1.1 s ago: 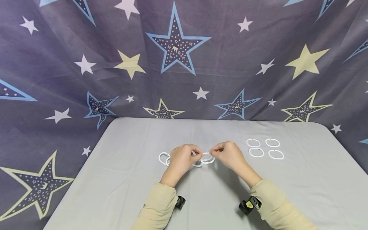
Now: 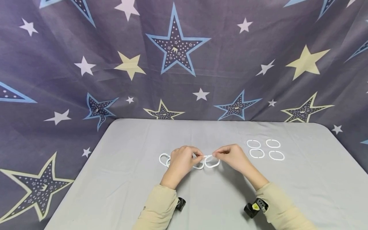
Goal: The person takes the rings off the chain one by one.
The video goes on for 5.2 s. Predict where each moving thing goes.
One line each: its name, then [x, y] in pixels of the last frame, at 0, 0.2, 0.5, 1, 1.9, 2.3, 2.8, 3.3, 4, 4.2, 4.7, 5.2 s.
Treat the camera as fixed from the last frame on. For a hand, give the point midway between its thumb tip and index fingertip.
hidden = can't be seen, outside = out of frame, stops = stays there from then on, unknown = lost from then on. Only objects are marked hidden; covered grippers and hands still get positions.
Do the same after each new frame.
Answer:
white plastic C-ring: [212, 162] [216, 157] [225, 150] [234, 144] stops
left hand: [200, 156] [199, 155] [199, 155] [199, 156] [199, 156] [199, 156] [198, 155] [198, 155] [190, 153] [189, 154] [190, 159] [188, 156]
right hand: [210, 154] [214, 150] [223, 145] [233, 140] [234, 137] [224, 140] [213, 149] [205, 153] [203, 154] stops

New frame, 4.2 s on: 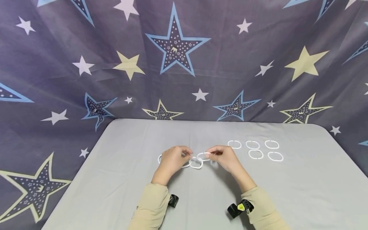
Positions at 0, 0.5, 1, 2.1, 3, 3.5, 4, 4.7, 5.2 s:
white plastic C-ring: [204, 157] [204, 156] [204, 154] [198, 155] [208, 152] [222, 151] [233, 151] [237, 153] [237, 154]
right hand: [203, 154] [202, 154] [201, 152] [194, 150] [203, 147] [220, 146] [232, 146] [237, 149] [238, 149]

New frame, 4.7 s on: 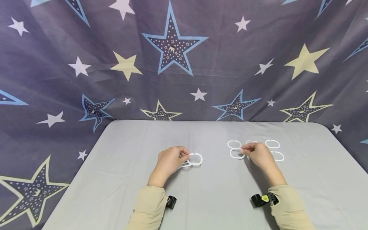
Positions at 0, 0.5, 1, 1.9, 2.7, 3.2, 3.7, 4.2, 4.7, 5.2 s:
left hand: [186, 156] [187, 156] [186, 156] [187, 155] [185, 154] [183, 153] [187, 161] [186, 163] [184, 159] [182, 155]
right hand: [237, 150] [238, 149] [230, 148] [201, 148] [192, 153] [193, 152] [193, 152] [194, 152] [193, 152] [191, 155]

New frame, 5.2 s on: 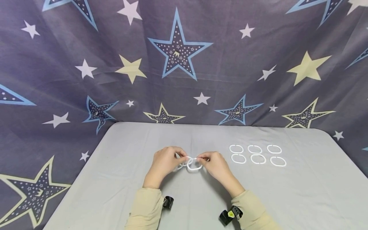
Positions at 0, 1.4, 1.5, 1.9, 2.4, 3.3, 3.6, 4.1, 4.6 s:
white plastic C-ring: [195, 164] [190, 167] [190, 167] [195, 165] [206, 154] [218, 147] stops
right hand: [193, 158] [189, 162] [189, 162] [195, 159] [206, 150] [216, 142] [218, 145] [218, 145] [215, 144]

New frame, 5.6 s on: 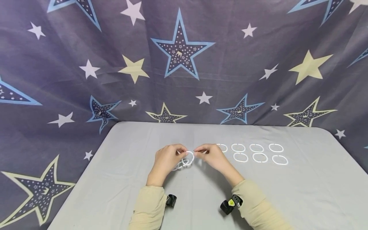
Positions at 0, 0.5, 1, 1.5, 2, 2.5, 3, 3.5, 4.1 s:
white plastic C-ring: [187, 157] [188, 159] [190, 156] [189, 157] [188, 158] [186, 156] [185, 154] [185, 152] [191, 149]
left hand: [185, 152] [185, 153] [180, 157] [177, 167] [176, 167] [177, 164] [179, 159] stops

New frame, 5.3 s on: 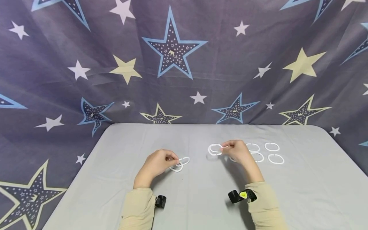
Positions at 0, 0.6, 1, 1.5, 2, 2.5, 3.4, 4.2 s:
white plastic C-ring: [216, 149] [217, 156] stops
left hand: [176, 161] [175, 161] [175, 161] [174, 161] [175, 162] [175, 162] [168, 161] [167, 164]
right hand: [217, 149] [219, 154] [220, 155] [208, 152] [191, 155] [184, 160] stops

